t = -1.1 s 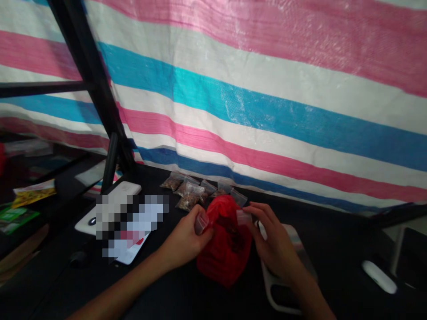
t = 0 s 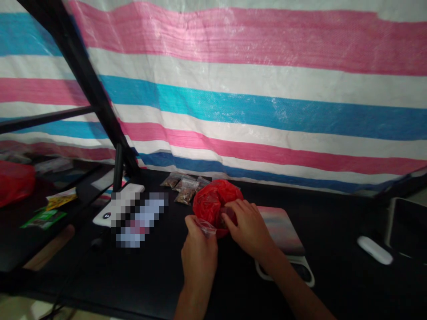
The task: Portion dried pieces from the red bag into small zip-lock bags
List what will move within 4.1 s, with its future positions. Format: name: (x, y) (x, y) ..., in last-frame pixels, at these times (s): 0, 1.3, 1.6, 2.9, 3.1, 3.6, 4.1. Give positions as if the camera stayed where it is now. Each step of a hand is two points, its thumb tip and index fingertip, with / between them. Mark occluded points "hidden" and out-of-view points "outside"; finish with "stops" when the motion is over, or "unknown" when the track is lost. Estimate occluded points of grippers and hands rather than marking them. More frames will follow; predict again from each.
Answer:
red plastic bag: (215, 204) (204, 209) (202, 211) (195, 214) (196, 212) (205, 216) (204, 215)
small clear plastic cup: (228, 214) (220, 206) (219, 208) (211, 219) (214, 214) (215, 229) (210, 229)
small clear zip-lock bag: (206, 228) (185, 222) (184, 232) hidden (178, 227) (178, 234) (179, 231)
left hand: (206, 228)/(203, 224) (193, 221)/(183, 217) (193, 230)/(181, 226) unknown
right hand: (227, 214)/(225, 212) (225, 211)/(220, 203) (229, 214)/(217, 205) (219, 226)/(204, 215) (221, 221)/(209, 209) (228, 243)/(211, 228) (216, 237)/(203, 225)

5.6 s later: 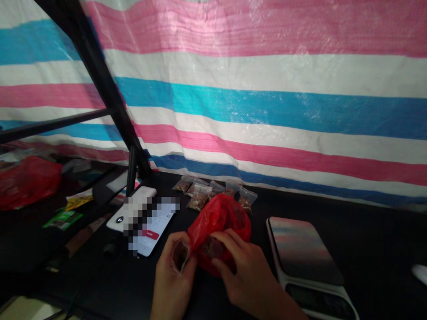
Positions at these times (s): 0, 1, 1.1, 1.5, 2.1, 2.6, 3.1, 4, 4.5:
red plastic bag: (219, 229) (219, 230) (219, 230) (215, 230) (220, 229) (202, 220) stops
small clear plastic cup: (212, 247) (229, 237) (228, 238) (227, 245) (224, 249) (232, 224) (227, 228) (232, 236) (234, 239)
small clear zip-lock bag: (180, 255) (184, 269) (195, 282) (191, 264) (191, 254) (205, 243) (222, 233) (223, 221) (307, 209)
left hand: (199, 249)/(191, 245) (203, 251)/(187, 246) (210, 256)/(192, 252) (211, 255)/(198, 238) (211, 243)/(194, 233) (219, 238)/(210, 226) (241, 239)/(231, 222) (210, 205)/(227, 202) (217, 216)/(228, 208)
right hand: (218, 259)/(207, 238) (238, 242)/(223, 231) (237, 245)/(222, 233) (238, 255)/(221, 244) (230, 261)/(216, 243) (237, 229)/(229, 216) (239, 234)/(226, 221) (224, 244)/(229, 221) (296, 218)/(305, 202)

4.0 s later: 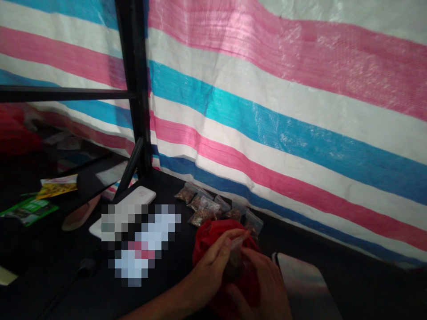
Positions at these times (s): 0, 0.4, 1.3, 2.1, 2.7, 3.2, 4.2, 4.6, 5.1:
small clear zip-lock bag: (236, 253) (341, 265) (323, 300) (323, 293) (251, 287) (319, 293) (318, 296) stops
left hand: (231, 235)/(245, 231) (231, 247)/(244, 239) (227, 251)/(230, 259) (228, 247)/(229, 262) (231, 251)/(225, 272) (232, 257)/(229, 278) (218, 255)/(219, 256) (226, 253)/(231, 258) (233, 267)/(240, 275)
right hand: (231, 280)/(241, 252) (329, 274)/(337, 256) outside (316, 296)/(316, 273) (258, 298)/(238, 268) (306, 292)/(300, 267) (356, 300)/(350, 288) (267, 250)/(259, 249) (247, 241)/(246, 234)

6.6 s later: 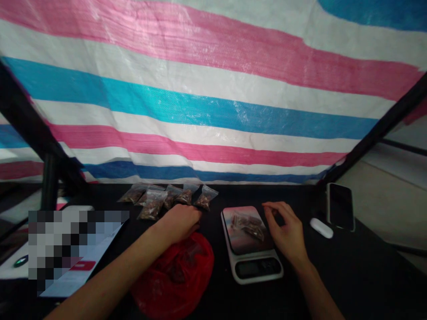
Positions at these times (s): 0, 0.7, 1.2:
left hand: (197, 225)/(195, 225) (204, 223)/(204, 226) (194, 224)/(198, 227)
right hand: (266, 207)/(262, 206) (257, 215)/(252, 212) (242, 225)/(239, 207)

